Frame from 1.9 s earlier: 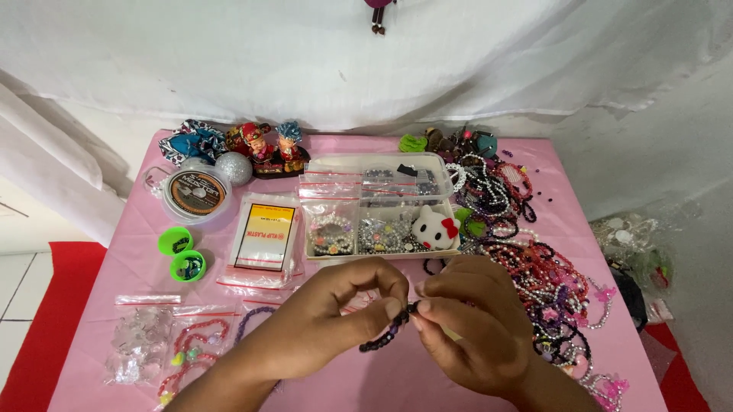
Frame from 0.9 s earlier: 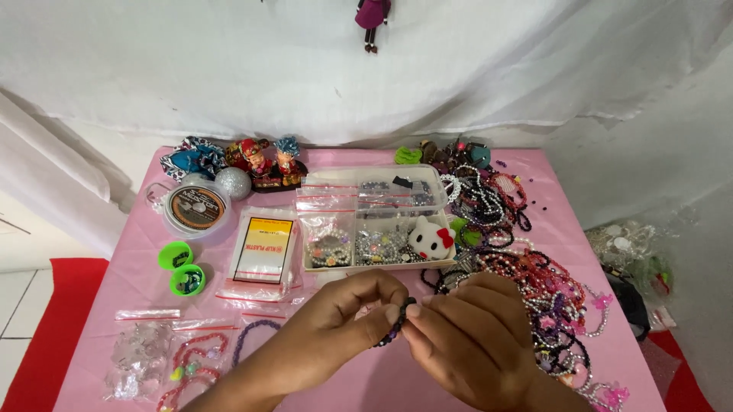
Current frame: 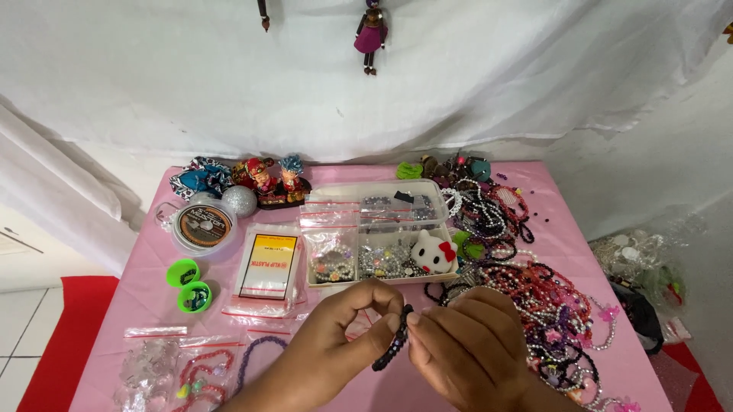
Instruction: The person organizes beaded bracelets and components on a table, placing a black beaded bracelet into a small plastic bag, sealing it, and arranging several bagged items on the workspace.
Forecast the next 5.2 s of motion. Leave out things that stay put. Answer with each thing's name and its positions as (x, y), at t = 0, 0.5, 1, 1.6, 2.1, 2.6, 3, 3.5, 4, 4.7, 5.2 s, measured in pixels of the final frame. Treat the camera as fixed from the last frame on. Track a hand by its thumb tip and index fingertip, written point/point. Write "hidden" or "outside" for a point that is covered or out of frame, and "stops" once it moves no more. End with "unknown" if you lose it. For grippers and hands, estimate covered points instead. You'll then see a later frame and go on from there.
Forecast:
black beaded bracelet: (395, 340) (394, 341) (396, 340) (399, 339) (422, 339) (405, 336) (393, 341) (409, 351) (413, 353) (411, 360) (397, 351)
left hand: (397, 318)/(398, 327) (395, 316)/(396, 325) (397, 316)/(398, 322) (395, 324)/(399, 326) (396, 316)/(397, 319) (409, 348)/(409, 333) (395, 343)/(405, 330) (398, 338)/(403, 324) (413, 337)/(403, 325) (400, 333)/(403, 325) (399, 324)/(399, 333)
right hand: (414, 320)/(412, 321) (405, 332)/(415, 321) (406, 317)/(413, 319) (417, 328)/(418, 326) (439, 329)/(445, 321) (437, 339)/(436, 332) (422, 341)/(415, 325) (424, 332)/(413, 332) (427, 323)/(422, 337) (423, 336)/(419, 336) (426, 328)/(422, 319)

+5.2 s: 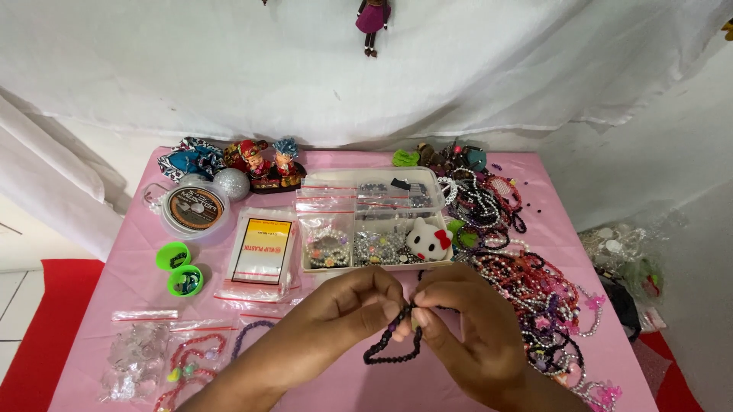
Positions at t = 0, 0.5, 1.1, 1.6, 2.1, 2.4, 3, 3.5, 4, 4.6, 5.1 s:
black beaded bracelet: (394, 334) (385, 337) (393, 328) (401, 328) (401, 325) (404, 325) (406, 321) (406, 332) (403, 338) (388, 319) (407, 294)
left hand: (397, 308)/(397, 317) (392, 309)/(398, 309) (394, 308)/(398, 309) (388, 322)/(396, 320) (386, 321)/(390, 317) (387, 326)/(394, 321) (397, 331)/(401, 312) (397, 322)/(397, 324) (390, 323)/(390, 326) (387, 298)/(389, 295) (380, 288)/(393, 285)
right hand: (423, 311)/(420, 303) (418, 320)/(415, 309) (415, 310)/(415, 308) (415, 321)/(416, 317) (416, 312)/(417, 314) (418, 332)/(421, 325) (425, 327)/(425, 318) (421, 330)/(420, 323) (423, 343)/(419, 334) (394, 324)/(383, 280) (460, 266)/(451, 274)

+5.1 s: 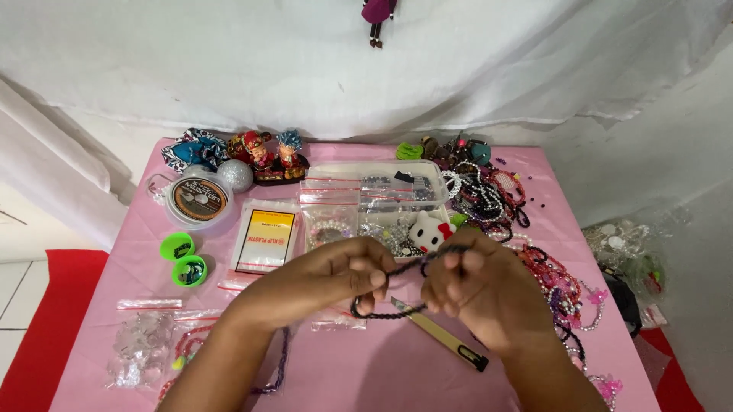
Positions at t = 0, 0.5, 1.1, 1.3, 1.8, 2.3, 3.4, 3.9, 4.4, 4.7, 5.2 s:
black beaded bracelet: (407, 284) (400, 242) (410, 290) (440, 302) (429, 270) (454, 260) (450, 272) (445, 269) (444, 253) (440, 265) (484, 241)
small clear zip bag with red strip: (341, 309) (341, 309) (354, 298) (356, 296) (374, 277) (410, 275) (396, 290) (406, 305) (399, 286) (404, 302) (408, 274)
left hand: (380, 278)/(393, 275) (347, 265)/(356, 250) (351, 312)/(358, 281) (334, 297)/(348, 288) (370, 278)/(363, 270) (372, 270)/(378, 264) (384, 285)/(370, 283) (425, 346)/(422, 245) (415, 327)/(418, 244) (418, 351)/(422, 318) (426, 300)/(420, 261)
right hand: (460, 257)/(451, 265) (439, 240)/(439, 241) (436, 282)/(434, 298) (468, 254)/(451, 274) (432, 273)/(418, 236) (429, 276)/(415, 245) (415, 276)/(411, 261) (419, 271)/(420, 271) (467, 238)/(447, 225) (474, 236)/(464, 224) (548, 231)/(543, 222)

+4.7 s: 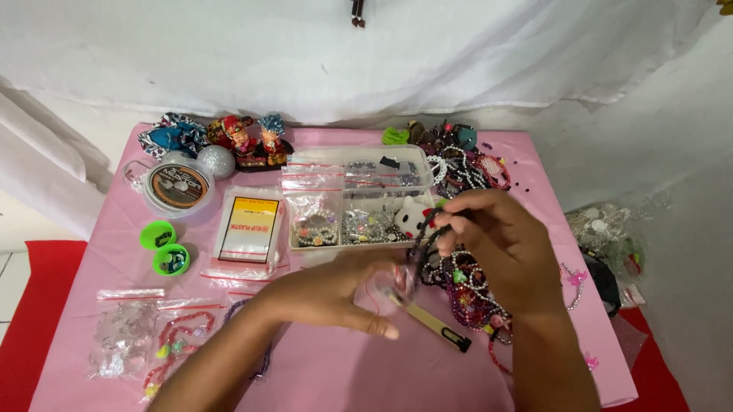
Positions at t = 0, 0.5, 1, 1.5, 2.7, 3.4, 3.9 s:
black beaded bracelet: (424, 252) (466, 228) (432, 239) (414, 260) (431, 261) (375, 285) (382, 291)
small clear zip bag with red strip: (384, 290) (393, 262) (387, 263) (393, 274) (358, 306) (342, 317) (321, 281)
left hand: (401, 337)/(405, 304) (411, 287)/(405, 249) (408, 296)/(403, 242) (412, 310)/(414, 260) (371, 323)/(397, 309) (357, 347)/(375, 306) (341, 306)/(348, 289)
right hand: (457, 223)/(448, 211) (529, 217)/(524, 209) (501, 233)/(483, 223) (475, 246)/(458, 243) (484, 216)/(470, 216) (368, 333)/(352, 252) (363, 312)/(349, 269)

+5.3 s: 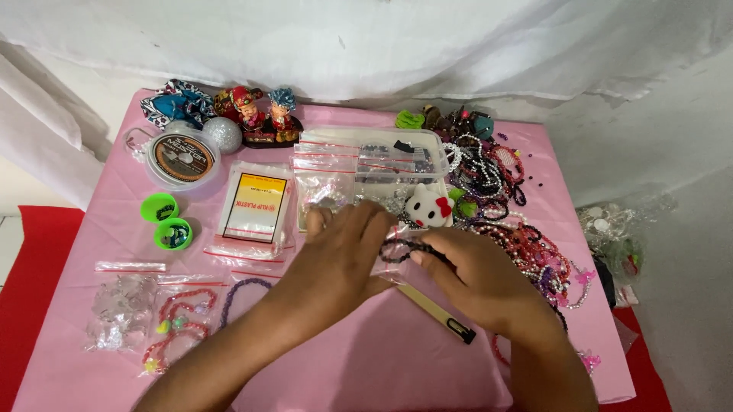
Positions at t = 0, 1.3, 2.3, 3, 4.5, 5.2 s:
black beaded bracelet: (410, 251) (420, 255) (399, 273) (398, 227) (400, 259) (395, 241)
small clear zip bag with red strip: (388, 261) (375, 282) (379, 273) (381, 233) (391, 254) (392, 242)
left hand: (398, 283)/(392, 233) (392, 265)/(394, 259) (396, 237)/(405, 234) (365, 198)/(375, 195) (396, 221)/(401, 222) (366, 200)/(371, 203)
right hand: (415, 254)/(407, 246) (470, 221)/(449, 214) (412, 239)/(404, 235) (451, 199)/(402, 200) (422, 220)/(412, 212) (428, 221)/(416, 193)

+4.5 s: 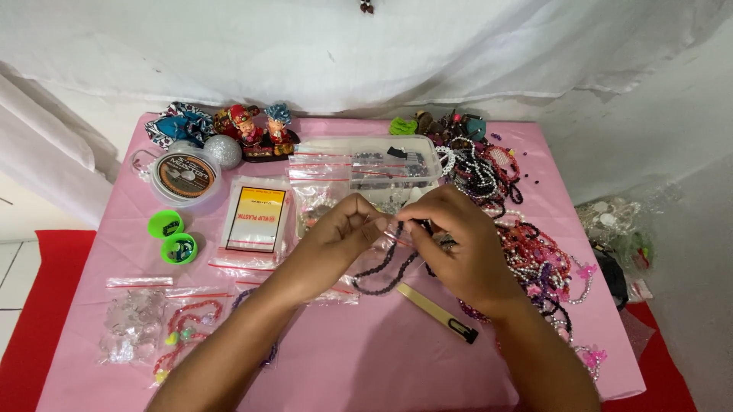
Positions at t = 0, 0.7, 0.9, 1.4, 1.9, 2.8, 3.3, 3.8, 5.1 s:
black beaded bracelet: (388, 259) (385, 242) (382, 244) (403, 249) (407, 243) (379, 241) (398, 243) (400, 254) hidden
small clear zip bag with red strip: (379, 254) (381, 243) (380, 243) (399, 235) (407, 229) (378, 236) (390, 235) (397, 245) (385, 252)
left hand: (382, 222)/(388, 223) (355, 204)/(361, 208) (366, 202)/(372, 207) (400, 256)/(395, 243) (404, 272)/(408, 261) (393, 260)/(401, 251) (377, 225)/(393, 223) (373, 220)/(368, 223) (379, 255)/(380, 252)
right hand: (408, 220)/(396, 212) (414, 221)/(400, 194) (406, 225)/(391, 193) (422, 220)/(411, 209) (427, 212)/(420, 192) (406, 238)/(413, 239) (422, 232)/(422, 210) (426, 216)/(415, 217) (399, 258)/(391, 254)

